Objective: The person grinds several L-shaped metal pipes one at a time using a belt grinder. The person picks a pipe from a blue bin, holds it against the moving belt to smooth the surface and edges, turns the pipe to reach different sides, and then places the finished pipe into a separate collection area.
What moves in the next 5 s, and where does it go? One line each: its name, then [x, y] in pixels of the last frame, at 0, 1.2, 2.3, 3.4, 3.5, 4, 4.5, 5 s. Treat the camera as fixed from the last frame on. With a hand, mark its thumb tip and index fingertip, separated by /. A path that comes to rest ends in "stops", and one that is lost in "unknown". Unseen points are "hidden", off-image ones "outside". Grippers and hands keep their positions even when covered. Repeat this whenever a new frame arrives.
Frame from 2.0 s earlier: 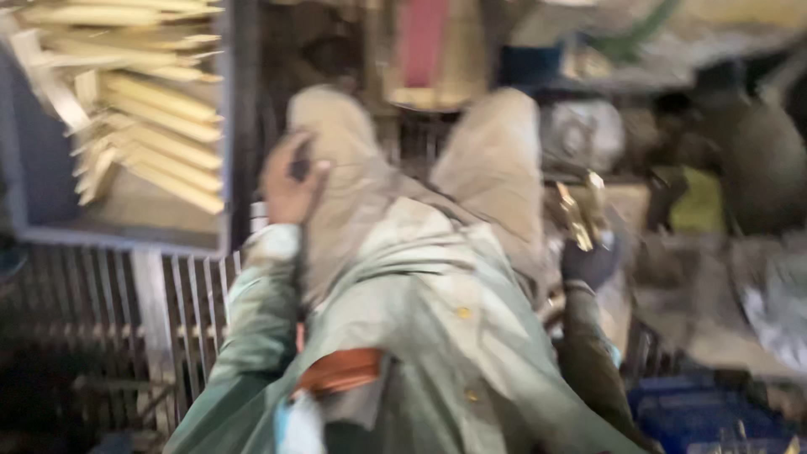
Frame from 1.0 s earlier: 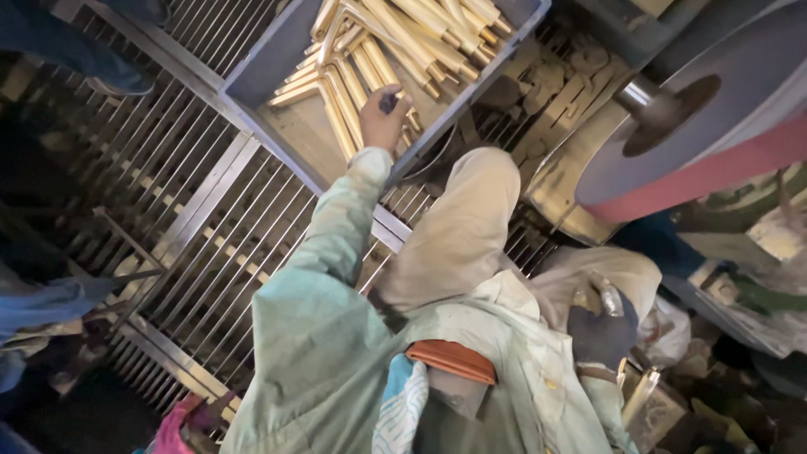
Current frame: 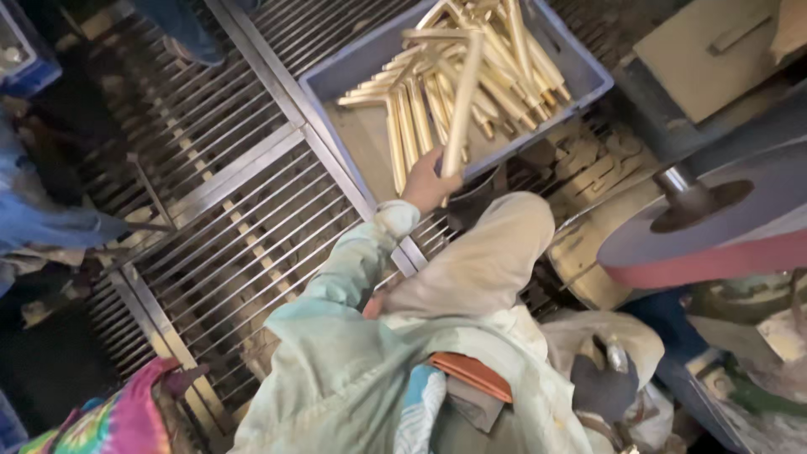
L-shaped brass pipe: [464, 91] [694, 413] [677, 409] [681, 376] [679, 376] [661, 383] [681, 371] [669, 373]
left hand: [461, 177]/[455, 154] [564, 255]/[563, 253] [626, 296]/[615, 304] [607, 276]/[598, 284] [604, 275]/[599, 283] [604, 274]/[596, 283] [609, 274]/[602, 283] [601, 273]/[593, 282]
right hand: [586, 343]/[628, 330] outside/[699, 452] [652, 436]/[670, 433] [671, 425]/[703, 415] [671, 421]/[697, 411] [650, 426]/[641, 426] [676, 413]/[702, 407] [673, 418]/[675, 403]

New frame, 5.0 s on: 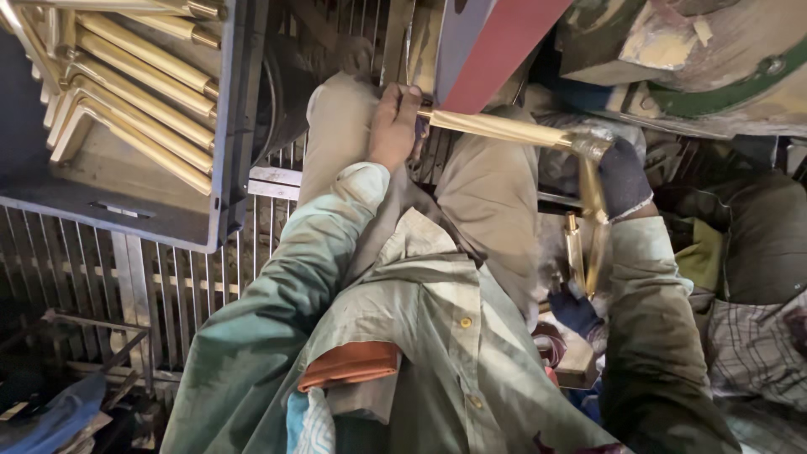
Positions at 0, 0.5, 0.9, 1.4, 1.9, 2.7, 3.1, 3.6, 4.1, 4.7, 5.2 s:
L-shaped brass pipe: [527, 134] [523, 129] [515, 129] [521, 125] [509, 123] [517, 117] [509, 115] [505, 116] [495, 115] [489, 110] [481, 112]
left hand: [414, 88]/[419, 101] [412, 86]/[417, 99] [408, 86]/[415, 100] [411, 86]/[412, 101] [402, 82]/[407, 96] [385, 71]/[391, 82] [408, 84]/[403, 85] [404, 82]/[400, 90] [399, 77]/[394, 87] [379, 71]/[382, 80] [380, 76]/[382, 89]
right hand: [579, 152]/[573, 137] [573, 165]/[588, 131] [563, 157]/[570, 134] [594, 126]/[582, 129] [557, 147]/[567, 124] [582, 152]/[578, 129] [561, 138]/[577, 114] [569, 119]/[559, 109] [542, 130]/[538, 127] [531, 136]/[548, 108] [530, 130]/[534, 132]

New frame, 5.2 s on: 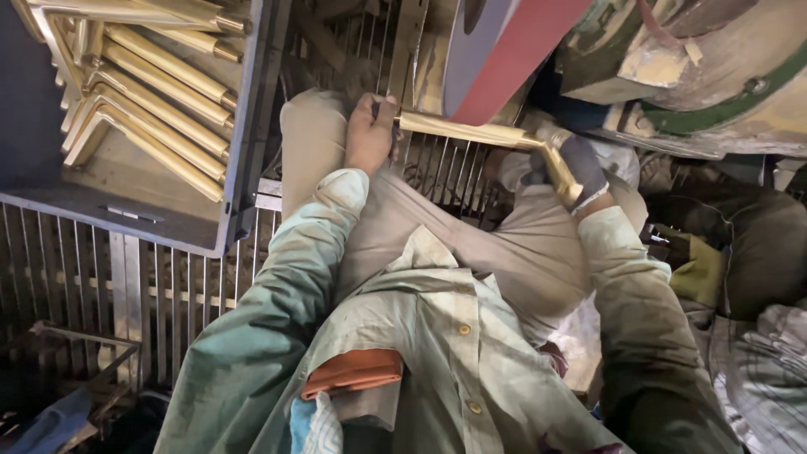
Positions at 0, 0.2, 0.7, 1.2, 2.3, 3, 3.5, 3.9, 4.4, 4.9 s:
L-shaped brass pipe: [487, 134] [495, 136] [481, 130] [482, 136] [468, 133] [457, 128] [459, 132] [448, 122] [452, 127] [453, 127]
left hand: [392, 98]/[392, 110] [390, 96]/[389, 110] [376, 88]/[380, 100] [378, 94]/[380, 107] [366, 93]/[372, 107] [347, 86]/[357, 99] [351, 91]/[359, 103] [333, 84]/[344, 87] [335, 85]/[344, 93] [341, 84]/[355, 87]
right hand: [533, 152]/[536, 154] [571, 125]/[550, 144] [522, 150]/[535, 128] [528, 165]/[526, 162] [530, 137]/[523, 126] [499, 155]/[508, 127] [542, 107]/[515, 136] [500, 146]/[511, 124] [511, 133]/[501, 130] [527, 151]/[523, 128]

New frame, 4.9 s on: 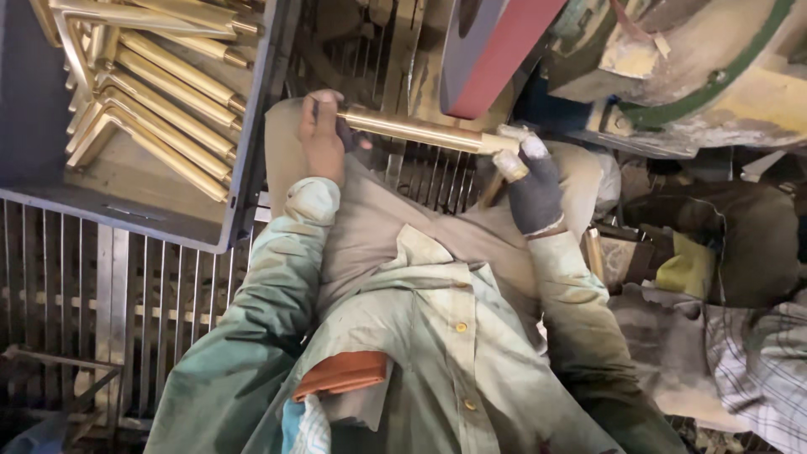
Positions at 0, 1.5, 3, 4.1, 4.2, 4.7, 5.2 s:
L-shaped brass pipe: [435, 135] [419, 127] [412, 142] [395, 130] stops
left hand: [327, 96]/[340, 99] [308, 91]/[319, 95] [276, 111]/[304, 109] [280, 101]/[292, 99] [285, 105]/[294, 103] [284, 102]/[296, 98] [291, 98]/[298, 96]
right hand: [506, 157]/[502, 135] [459, 161]/[468, 139] [458, 197]/[459, 170] [445, 192]/[443, 188] [459, 169]/[438, 171] [439, 195]/[437, 177] [459, 173]/[440, 178]

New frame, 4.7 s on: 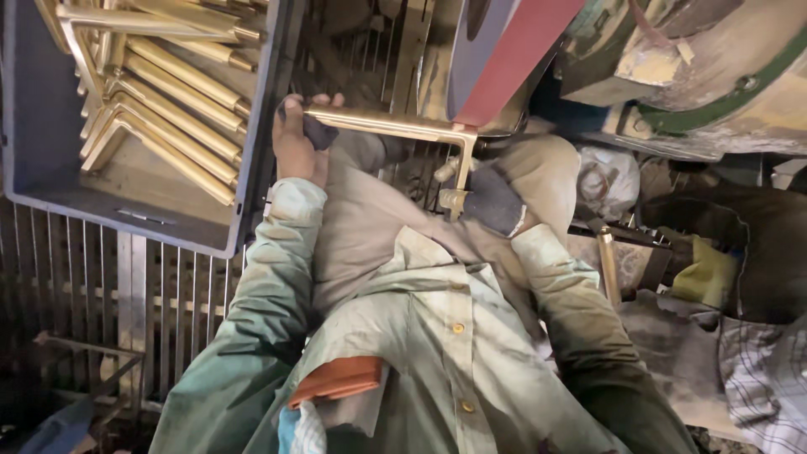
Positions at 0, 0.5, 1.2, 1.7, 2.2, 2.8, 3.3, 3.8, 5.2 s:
L-shaped brass pipe: [406, 127] [404, 130] [465, 140] [510, 174] [484, 176] [508, 180] [504, 143] [499, 146] [494, 137]
left hand: [289, 101]/[301, 97] [296, 96]/[303, 94] [343, 98]/[361, 104] [431, 165]/[433, 160] [493, 234]/[479, 206] [445, 219]/[446, 187] [452, 175]/[454, 156] [452, 151]/[449, 161] [442, 144]/[444, 151]
right hand: [444, 198]/[443, 179] [465, 176]/[446, 181] [510, 228]/[502, 206] [505, 256]/[491, 251] [460, 259]/[465, 233] [542, 191]/[561, 170] [525, 149]/[544, 130] [508, 168]/[530, 154] [498, 149]/[513, 131]

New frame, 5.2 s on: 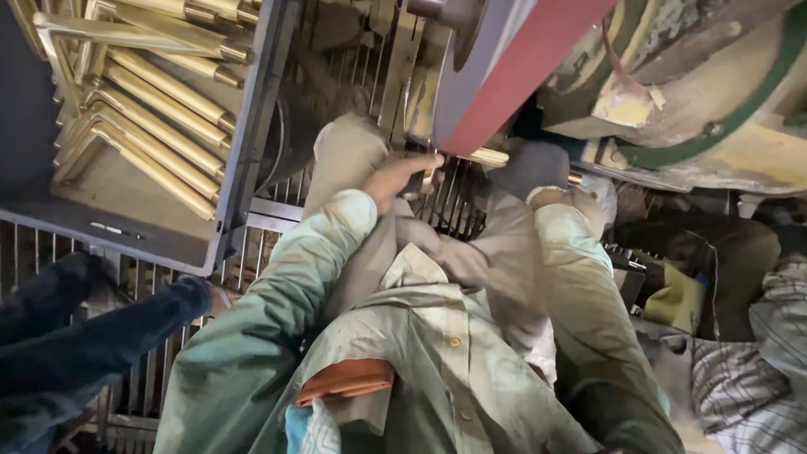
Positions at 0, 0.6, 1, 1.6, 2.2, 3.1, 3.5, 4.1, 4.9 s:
L-shaped brass pipe: [484, 156] [473, 155] [479, 157] [470, 218] [458, 191] [451, 177] [459, 195] stops
left hand: [434, 162]/[436, 168] [427, 186]/[430, 168] [426, 165]/[427, 174] [443, 179]/[442, 157] [450, 169]/[448, 156] [440, 168]/[444, 156] [449, 168]/[446, 154] [442, 168]/[437, 151] [438, 167]/[433, 146]
right hand: [487, 167]/[502, 151] [486, 165]/[504, 146] [482, 171]/[499, 154] [481, 265]/[473, 255] [467, 233]/[451, 231] [461, 188]/[460, 216] [468, 229]/[466, 253] [466, 219]/[464, 244] [460, 227]/[463, 253]

